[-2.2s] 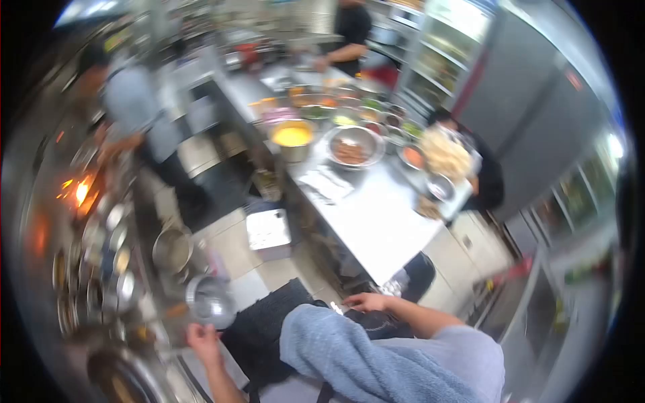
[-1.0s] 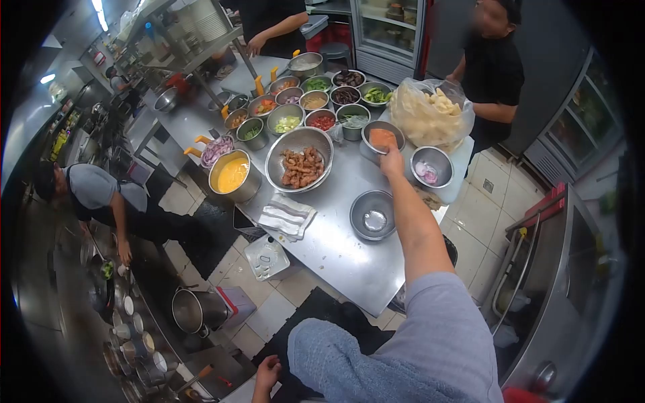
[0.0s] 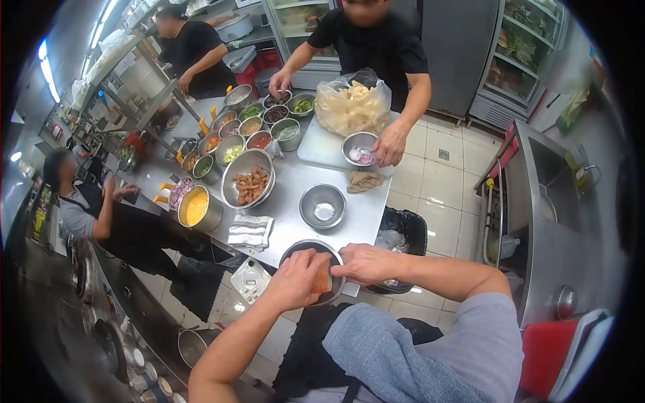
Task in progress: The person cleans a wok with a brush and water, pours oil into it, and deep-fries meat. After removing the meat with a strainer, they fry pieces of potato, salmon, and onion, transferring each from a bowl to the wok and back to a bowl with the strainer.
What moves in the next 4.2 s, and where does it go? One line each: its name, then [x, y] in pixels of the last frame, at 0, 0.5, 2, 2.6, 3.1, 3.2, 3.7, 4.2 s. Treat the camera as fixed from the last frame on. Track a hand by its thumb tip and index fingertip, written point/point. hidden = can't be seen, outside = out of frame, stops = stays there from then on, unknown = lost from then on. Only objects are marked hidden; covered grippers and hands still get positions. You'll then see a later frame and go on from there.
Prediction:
medium steel bowl: [311, 272] [303, 256] hidden [286, 176] [286, 176] [286, 176] hidden hidden
piece of salmon: [319, 276] [232, 352] hidden hidden hidden hidden hidden hidden
small steel bowl: [361, 150] [361, 150] [361, 150] [364, 149] [392, 193] [385, 218] [197, 358] outside
red onion slices: [361, 155] hidden hidden hidden [397, 199] [389, 225] [204, 357] outside
left hand: [318, 290]/[328, 252] [244, 351]/[222, 344] [242, 389]/[231, 380] [274, 362]/[266, 361] outside outside outside outside
right hand: [347, 279]/[343, 271] [332, 269]/[325, 247] [322, 318]/[318, 312] [366, 172]/[368, 157] [399, 209]/[406, 204] [399, 235]/[405, 228] [216, 355]/[209, 354] outside

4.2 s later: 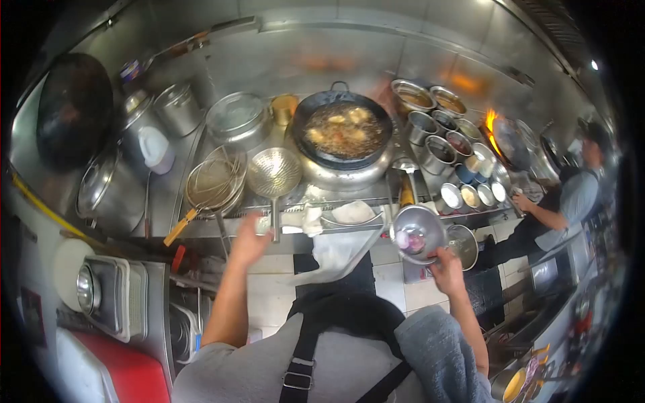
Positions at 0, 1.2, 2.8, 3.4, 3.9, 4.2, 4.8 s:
small steel bowl: [418, 234] [424, 148] [466, 351] [435, 398] outside outside outside
red onion slices: [410, 240] hidden [352, 137] hidden hidden hidden hidden
wire strainer with wooden handle: [213, 183] [255, 110] [343, 132] [344, 132] hidden hidden hidden
left hand: [272, 230]/[260, 212] [271, 194]/[267, 183] [356, 173]/[356, 174] [350, 169]/[354, 173] unknown
right hand: [432, 263]/[432, 254] [431, 166]/[439, 158] [463, 359]/[463, 361] outside unknown

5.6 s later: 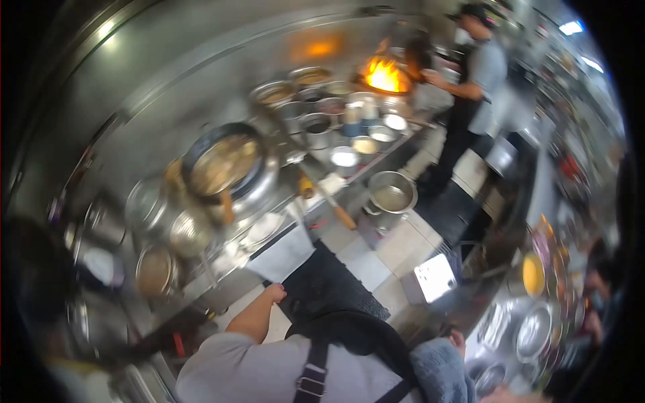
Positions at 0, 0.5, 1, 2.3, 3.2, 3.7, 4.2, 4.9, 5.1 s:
red onion slices: hidden [220, 176] [218, 176] hidden hidden hidden hidden [200, 152] [198, 123]
wire strainer with wooden handle: [221, 166] [221, 166] [219, 168] [209, 156] [209, 156] [209, 156] [204, 155] [200, 146] [200, 124]
long steel ladle with wooden handle: [319, 187] [319, 187] [319, 187] [319, 187] [319, 187] [319, 187] [307, 166] [219, 116] [228, 119]
white cloth: [283, 255] [283, 255] [283, 255] [283, 255] [293, 270] [293, 254] [281, 255] stops
left hand: [287, 292]/[285, 291] [274, 292]/[265, 287] [215, 196]/[223, 195] [267, 299]/[263, 296] [326, 297]/[327, 302] [220, 242]/[216, 237] [191, 189]/[194, 190] [199, 176]/[200, 178] [207, 165]/[206, 165]
right hand: [448, 336]/[451, 327] [446, 324]/[446, 317] [418, 279]/[416, 272] [437, 253]/[433, 251] [368, 277]/[350, 259] [315, 240]/[301, 232] [331, 210]/[334, 198] [233, 139]/[232, 120] [246, 140]/[241, 121]

